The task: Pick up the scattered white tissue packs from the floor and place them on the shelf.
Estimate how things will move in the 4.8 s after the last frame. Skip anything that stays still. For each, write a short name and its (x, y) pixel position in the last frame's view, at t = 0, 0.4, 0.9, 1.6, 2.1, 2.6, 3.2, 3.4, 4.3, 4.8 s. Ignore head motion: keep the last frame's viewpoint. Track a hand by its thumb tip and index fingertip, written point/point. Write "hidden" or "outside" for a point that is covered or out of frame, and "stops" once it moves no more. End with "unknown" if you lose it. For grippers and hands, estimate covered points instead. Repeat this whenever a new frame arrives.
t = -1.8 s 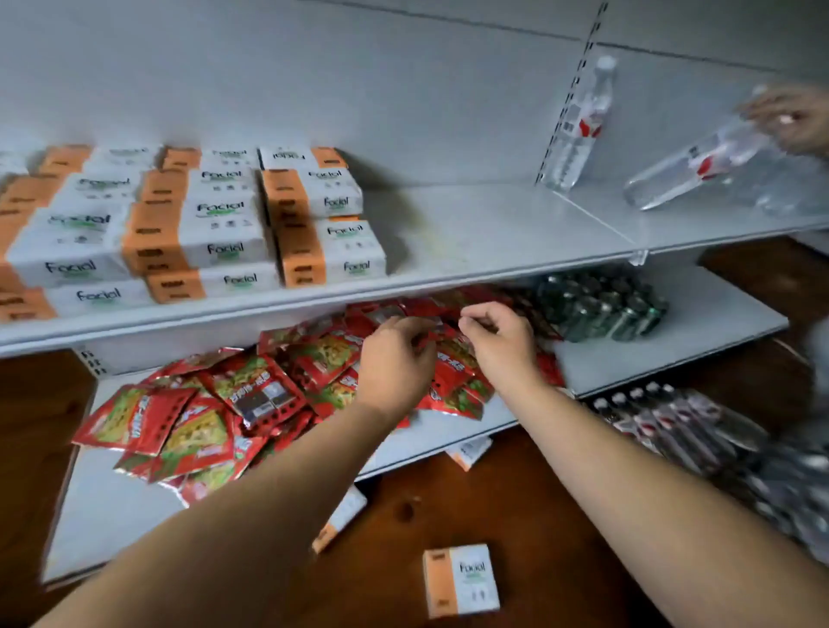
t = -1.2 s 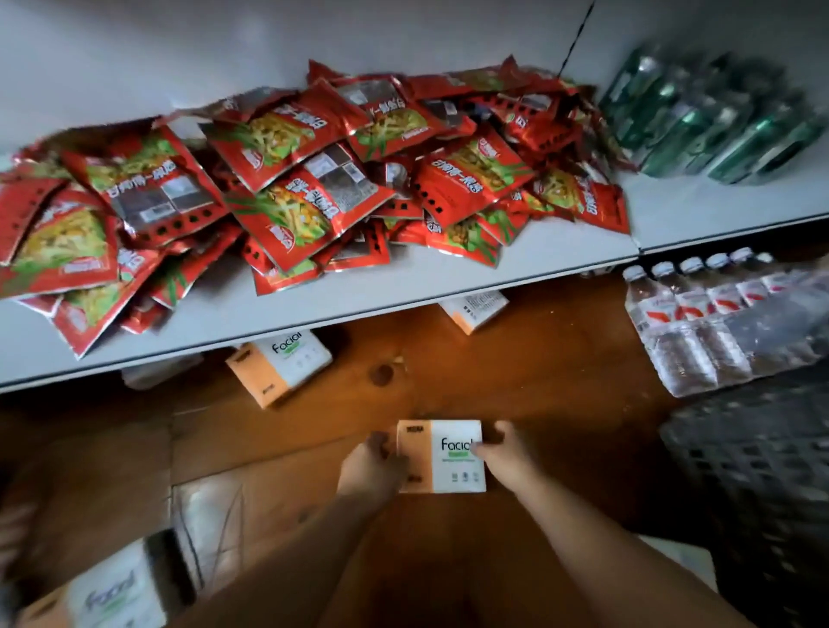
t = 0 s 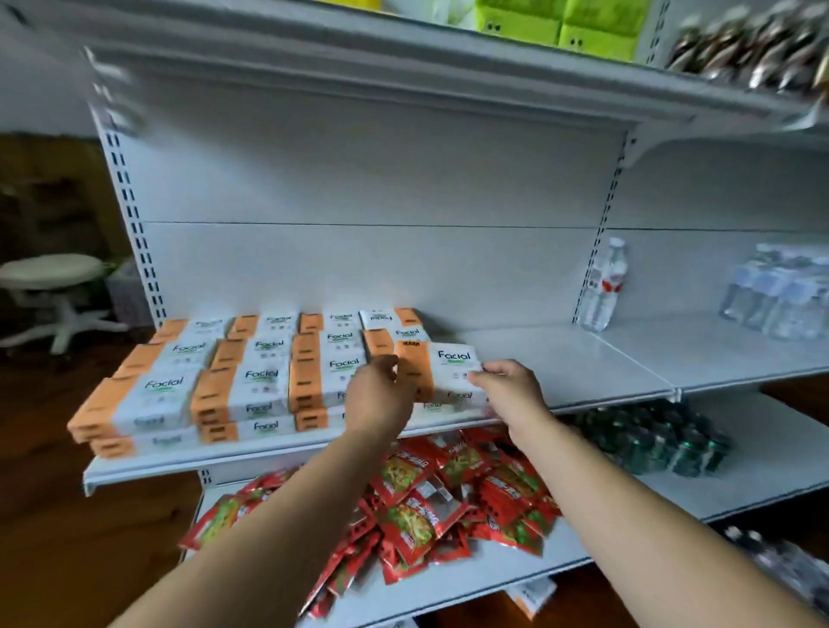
white and orange tissue pack: (438, 370) (422, 375) (410, 370) stops
white and orange tissue pack: (531, 596) (531, 596) (531, 596) (531, 596) (529, 605) outside outside outside (493, 371) (476, 341)
left hand: (404, 364)/(398, 354) (395, 378)/(394, 376) (421, 376)/(417, 365) outside/(519, 613) (513, 609)/(503, 605) outside outside outside (465, 378)/(454, 368) (461, 338)/(457, 339)
right hand: (468, 375)/(476, 373) (442, 377)/(441, 382) (462, 367)/(462, 361) (564, 627)/(565, 615) (521, 616)/(539, 584) outside/(560, 623) outside outside (522, 367)/(523, 349) (497, 337)/(502, 345)

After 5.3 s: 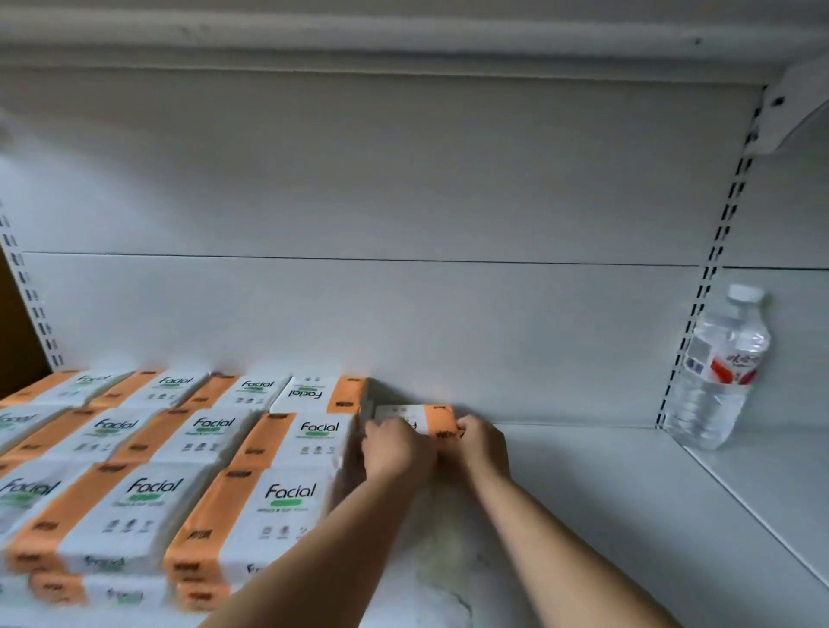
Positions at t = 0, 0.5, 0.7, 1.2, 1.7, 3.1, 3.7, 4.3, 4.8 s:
white and orange tissue pack: hidden hidden hidden hidden outside outside (429, 529) (412, 479) (413, 477)
left hand: (410, 437)/(395, 430) (408, 443)/(400, 427) (385, 462)/(392, 423) outside outside outside (412, 575)/(406, 549) (403, 509)/(407, 500) (422, 531)/(419, 479)
right hand: (428, 441)/(442, 446) (435, 440)/(449, 446) (438, 462)/(450, 447) outside outside outside (473, 514)/(490, 535) (433, 474)/(453, 465) (449, 479)/(458, 466)

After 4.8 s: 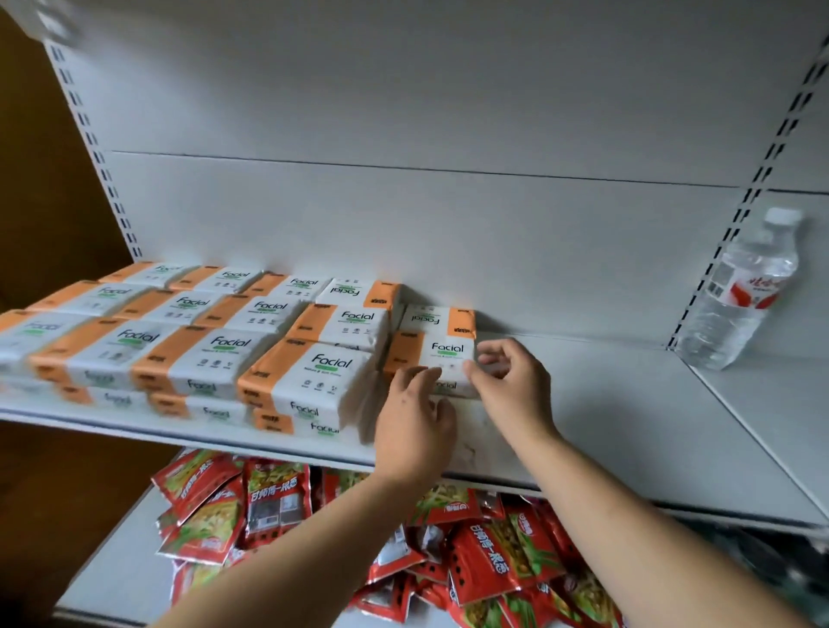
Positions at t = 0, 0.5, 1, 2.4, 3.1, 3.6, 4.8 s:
white and orange tissue pack: hidden hidden hidden outside outside outside (434, 436)
left hand: (439, 393)/(439, 358) (282, 588)/(296, 570) outside outside outside outside (390, 457)/(387, 468)
right hand: (465, 361)/(473, 351) (281, 612)/(275, 620) outside outside outside outside (465, 423)/(468, 428)

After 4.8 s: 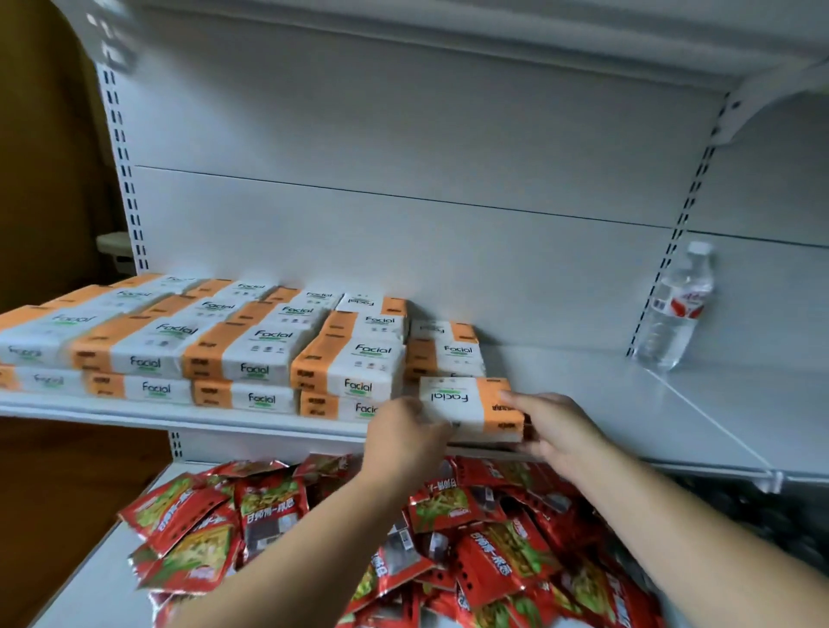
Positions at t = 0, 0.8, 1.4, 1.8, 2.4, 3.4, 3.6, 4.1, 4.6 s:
white and orange tissue pack: (471, 407) (451, 393) stops
white and orange tissue pack: outside outside outside outside outside outside (159, 519) (458, 300) (458, 309)
left hand: (440, 420)/(442, 427) (428, 408)/(424, 385) (332, 494)/(343, 479) (424, 453)/(417, 399) outside outside (170, 506)/(151, 493) (438, 307)/(423, 305) (412, 305)/(414, 310)
right hand: (494, 396)/(498, 401) (477, 422)/(496, 387) (468, 419)/(487, 402) (459, 414)/(482, 403) outside (247, 603)/(240, 579) (255, 503)/(300, 441) (490, 321)/(486, 300) (462, 330)/(463, 320)

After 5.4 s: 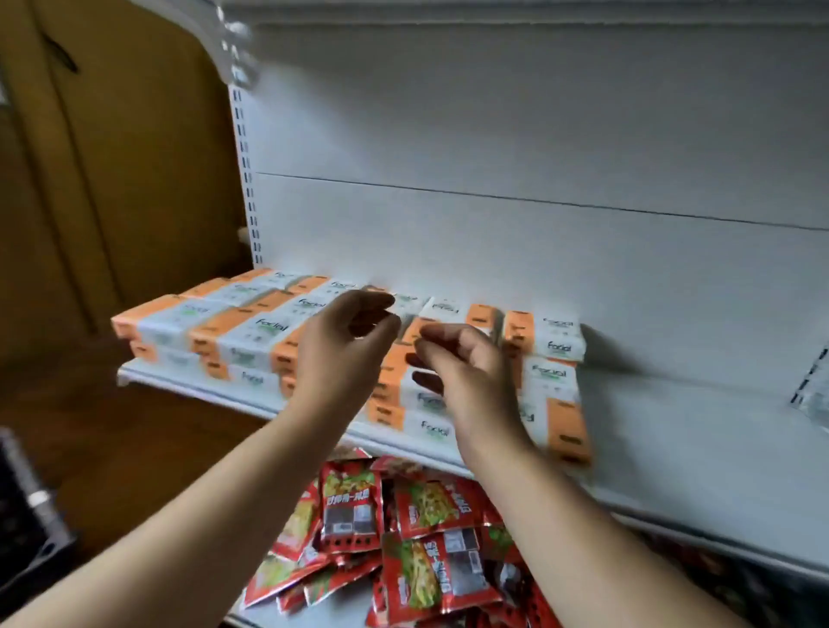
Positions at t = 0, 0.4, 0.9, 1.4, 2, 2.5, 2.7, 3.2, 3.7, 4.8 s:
white and orange tissue pack: outside outside outside (5, 626) (494, 337) (544, 368) (544, 364) (535, 356) stops
left hand: (395, 316)/(404, 297) outside outside outside (433, 316)/(436, 305) (501, 351)/(498, 349) (501, 356)/(504, 357) (322, 343)/(339, 320) outside outside
right hand: (414, 343)/(414, 333) outside outside (76, 609)/(99, 580) (511, 330)/(534, 328) (556, 377)/(563, 382) (556, 372)/(556, 366) (407, 357)/(396, 351) outside outside/(132, 626)

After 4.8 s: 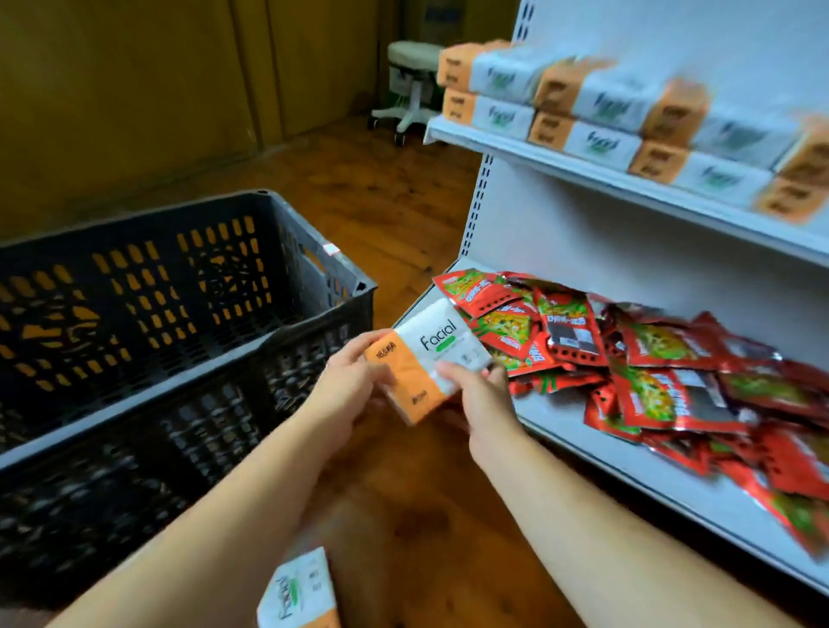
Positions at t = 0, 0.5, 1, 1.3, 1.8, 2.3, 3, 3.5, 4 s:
white and orange tissue pack: (426, 359) outside outside outside outside outside outside hidden hidden
left hand: (385, 385)/(402, 340) outside outside outside outside outside outside (368, 483)/(364, 471) (281, 611)/(265, 596)
right hand: (434, 368)/(465, 348) outside outside outside outside outside outside (436, 505)/(430, 494) (312, 600)/(316, 587)

